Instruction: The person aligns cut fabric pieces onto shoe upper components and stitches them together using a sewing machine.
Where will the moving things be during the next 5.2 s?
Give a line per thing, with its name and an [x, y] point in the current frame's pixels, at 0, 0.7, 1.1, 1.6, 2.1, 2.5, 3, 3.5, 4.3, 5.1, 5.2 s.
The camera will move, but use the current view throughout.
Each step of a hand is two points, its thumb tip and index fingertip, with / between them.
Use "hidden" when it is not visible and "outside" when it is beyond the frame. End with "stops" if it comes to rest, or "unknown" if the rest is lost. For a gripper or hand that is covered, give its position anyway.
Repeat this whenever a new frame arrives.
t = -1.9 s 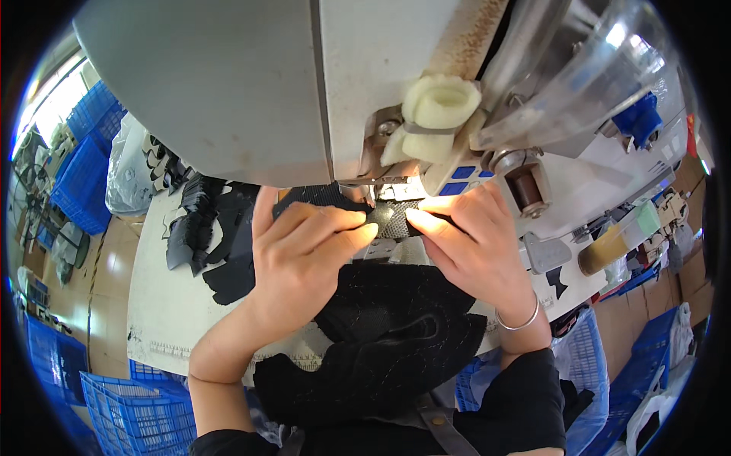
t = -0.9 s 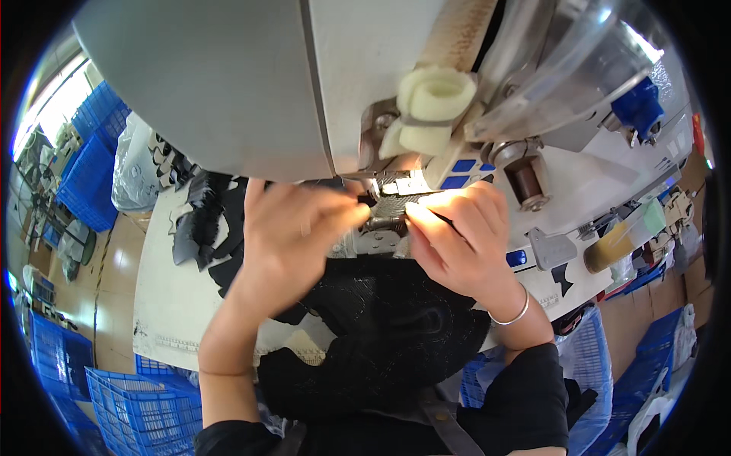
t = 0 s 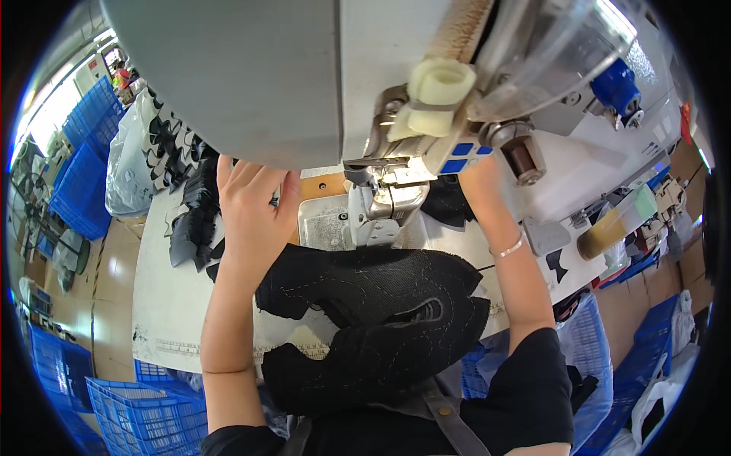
black mesh shoe upper: [448, 203] [461, 195] stops
black mesh shoe upper: [388, 302] [366, 308] [349, 315] [339, 309] [389, 293] [387, 304] [394, 304] [380, 269] [381, 257] [381, 242] [377, 237]
black pointed overlay piece: hidden [194, 248] [190, 276] [272, 296] [359, 284] [376, 283] [369, 275] [344, 228] [347, 221] [355, 207] [354, 208]
left hand: [292, 168]/[298, 159] [194, 264]/[188, 234] [181, 287]/[172, 262] [276, 299]/[260, 286] [358, 262]/[366, 238] [362, 306]/[375, 244] [362, 298]/[371, 234] [353, 200]/[351, 184] [344, 208]/[347, 175] [337, 230]/[351, 207] [349, 244]/[360, 217]
right hand: [454, 142]/[458, 128] [433, 309]/[423, 247] [442, 305]/[434, 238] [417, 279]/[424, 258] [403, 256]/[399, 244] [393, 289]/[395, 255] [392, 271]/[393, 252] [402, 211]/[433, 228] [409, 195]/[433, 221] [429, 228]/[434, 203] [411, 245]/[408, 212]

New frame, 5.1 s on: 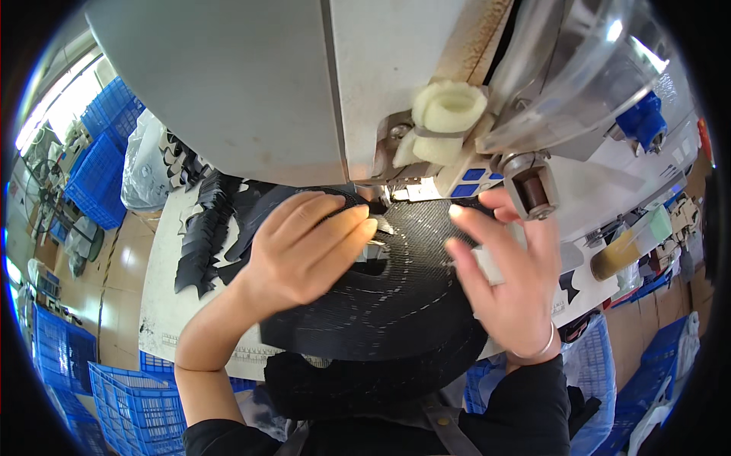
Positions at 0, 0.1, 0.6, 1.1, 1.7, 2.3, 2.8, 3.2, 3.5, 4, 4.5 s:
black mesh shoe upper: [394, 268] [388, 260] [367, 291] [374, 290] [379, 286] [400, 253] [394, 235] [433, 221] [429, 226] [433, 237] [407, 232]
left hand: [352, 244]/[368, 222] [363, 259]/[376, 233] [351, 284]/[339, 209] [357, 287]/[339, 217] [360, 286]/[343, 217] [391, 277]/[395, 226] [357, 253]/[385, 217] [354, 232]/[373, 208] [358, 222]/[372, 202] [359, 220]/[369, 199] [365, 230]/[387, 211]
right hand: [446, 248]/[453, 223] [426, 265]/[426, 231] [447, 231]/[428, 218] [446, 227]/[431, 210] [445, 220]/[432, 210] [434, 229]/[424, 216] [412, 241]/[413, 227] [393, 247]/[400, 231] [387, 242]/[390, 224] [386, 255]/[382, 231] [416, 263]/[417, 263]

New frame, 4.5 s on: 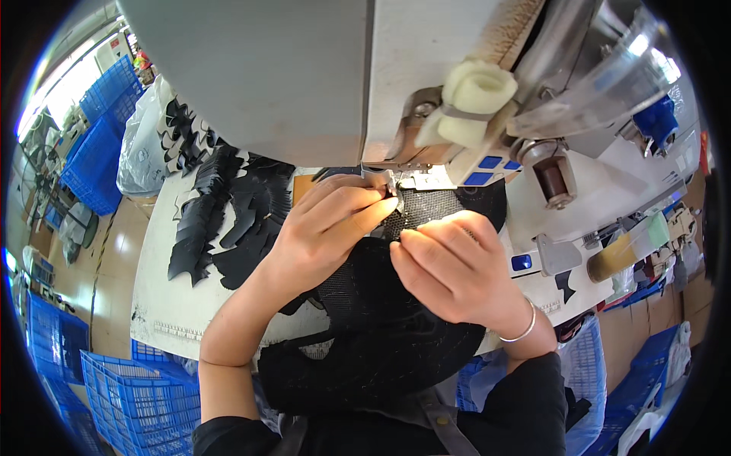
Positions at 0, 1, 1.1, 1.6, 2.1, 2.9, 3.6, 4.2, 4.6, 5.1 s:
black mesh shoe upper: [405, 222] [375, 246] [372, 243] [355, 241] [377, 234] [414, 229] [419, 229] [409, 229] [401, 232] [380, 233]
black curved overlay strip: hidden [240, 272] [240, 272] [244, 267] [269, 250] [376, 270] [379, 271] [370, 278] [363, 286] [350, 281]
left hand: [363, 220]/[386, 200] [318, 247]/[333, 224] [313, 241]/[335, 220] [240, 246]/[230, 214] [281, 242]/[289, 223] [375, 264]/[387, 242] [375, 262]/[387, 239] [379, 252]/[361, 203] [385, 224]/[358, 225] [388, 210]/[387, 217]
right hand: [414, 253]/[415, 253] [417, 255]/[402, 238] [411, 260]/[404, 254] [418, 232]/[421, 232] [390, 325]/[377, 303] [383, 292]/[380, 282] [384, 288]/[377, 286] [403, 273]/[399, 300] [404, 273]/[402, 297] [400, 265]/[395, 297]

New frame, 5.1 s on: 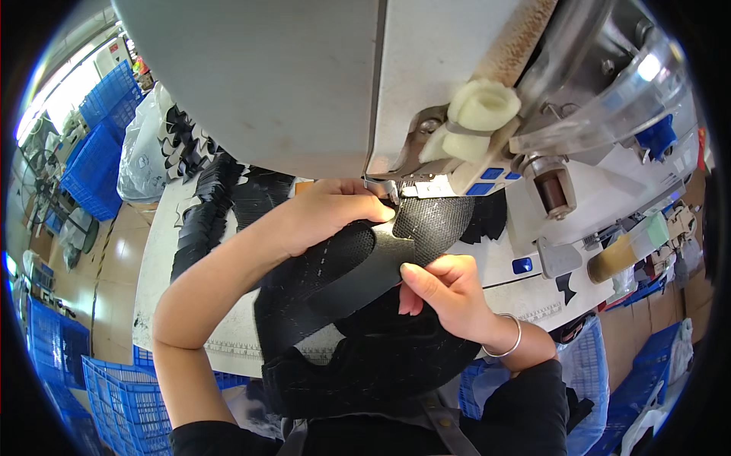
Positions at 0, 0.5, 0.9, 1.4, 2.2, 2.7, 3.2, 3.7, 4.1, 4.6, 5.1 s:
black mesh shoe upper: [383, 239] [378, 251] [375, 245] [401, 227] [410, 219] [410, 216] [378, 215] [463, 220] [469, 213] [477, 214] [477, 214]
black mesh shoe upper: [394, 348] [394, 348] [394, 348] [394, 348] [394, 348] [394, 348] [394, 348] [394, 348] [394, 348] [380, 330] [377, 334]
black curved overlay strip: [354, 287] [377, 291] [378, 274] [409, 216] hidden hidden hidden hidden hidden hidden hidden
black pointed overlay piece: hidden hidden hidden hidden hidden hidden hidden hidden [189, 277] [198, 264] [193, 270]
left hand: [390, 216]/[389, 223] [395, 221]/[390, 223] [389, 207]/[381, 202] [383, 264]/[388, 238] [359, 217]/[373, 218] [353, 205]/[367, 205] [373, 239]/[383, 225] [337, 185]/[350, 177] [335, 190]/[339, 180] [198, 276]/[194, 247] [189, 282]/[179, 265]
right hand: [403, 271]/[398, 302] [428, 239]/[427, 269] [424, 223]/[421, 255] [406, 236]/[399, 257] [436, 241]/[426, 232] [424, 245]/[418, 233] [440, 229]/[437, 220] [444, 152]/[454, 140] [479, 218]/[473, 198] [435, 320]/[433, 264] [446, 295]/[452, 270]

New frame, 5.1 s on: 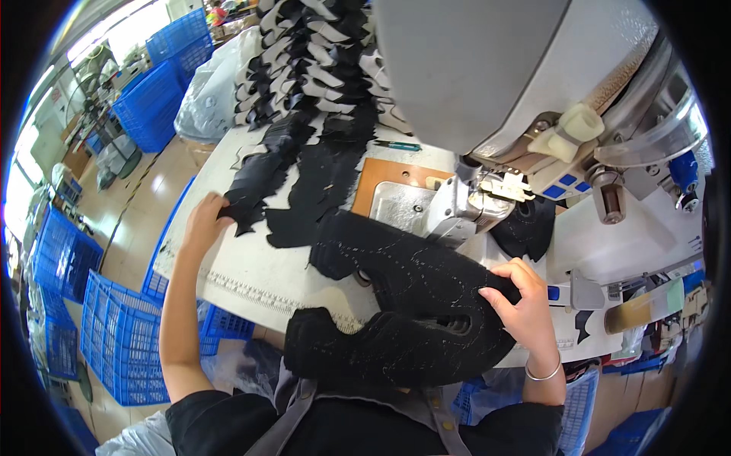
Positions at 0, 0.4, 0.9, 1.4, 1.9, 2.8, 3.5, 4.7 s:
black mesh shoe upper: [423, 306] [448, 285] [462, 289] [457, 260] [462, 247] [470, 240] [449, 216] [472, 242]
black pointed overlay piece: [238, 214] [242, 209] [446, 260] [442, 215] [459, 193] [463, 203] [454, 192] [468, 200]
left hand: [230, 224]/[225, 206] [229, 209]/[230, 200] [429, 245]/[437, 225] [442, 197]/[444, 187] [450, 180]/[453, 157] [414, 212]/[439, 205] [415, 211]/[432, 170] [420, 269]/[420, 192]
right hand: [482, 294]/[493, 272] [492, 278]/[496, 263] [475, 263]/[472, 246] [487, 217]/[488, 206] [489, 210]/[498, 204] [487, 221]/[487, 210] [486, 234]/[481, 213] [506, 219]/[494, 209]

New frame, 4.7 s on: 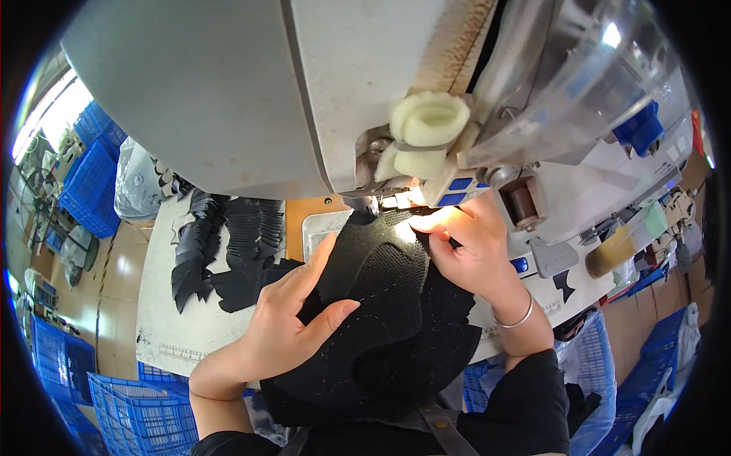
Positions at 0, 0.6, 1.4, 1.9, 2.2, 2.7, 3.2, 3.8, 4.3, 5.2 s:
black mesh shoe upper: [371, 291] [377, 270] [382, 235] [406, 226] [415, 232] [393, 230] [406, 238] [402, 229] [358, 273] [340, 262]
black pointed overlay piece: [365, 237] [378, 229] hidden hidden hidden hidden hidden hidden [327, 210] [310, 210]
left hand: [354, 307]/[328, 232] [369, 301]/[353, 236] [338, 260]/[360, 236] [332, 253]/[353, 227] [331, 240]/[350, 219] [341, 238]/[357, 216] [356, 245]/[379, 222] [348, 229]/[359, 217] [306, 272]/[327, 241] [257, 305]/[245, 279]
right hand: [434, 223]/[414, 221] [428, 224]/[412, 213] [400, 246]/[397, 234] [384, 258]/[383, 240] [370, 260]/[373, 234] [433, 306]/[389, 275] [405, 279]/[410, 280] [394, 277]/[392, 267] [422, 262]/[411, 252] [429, 261]/[412, 240]

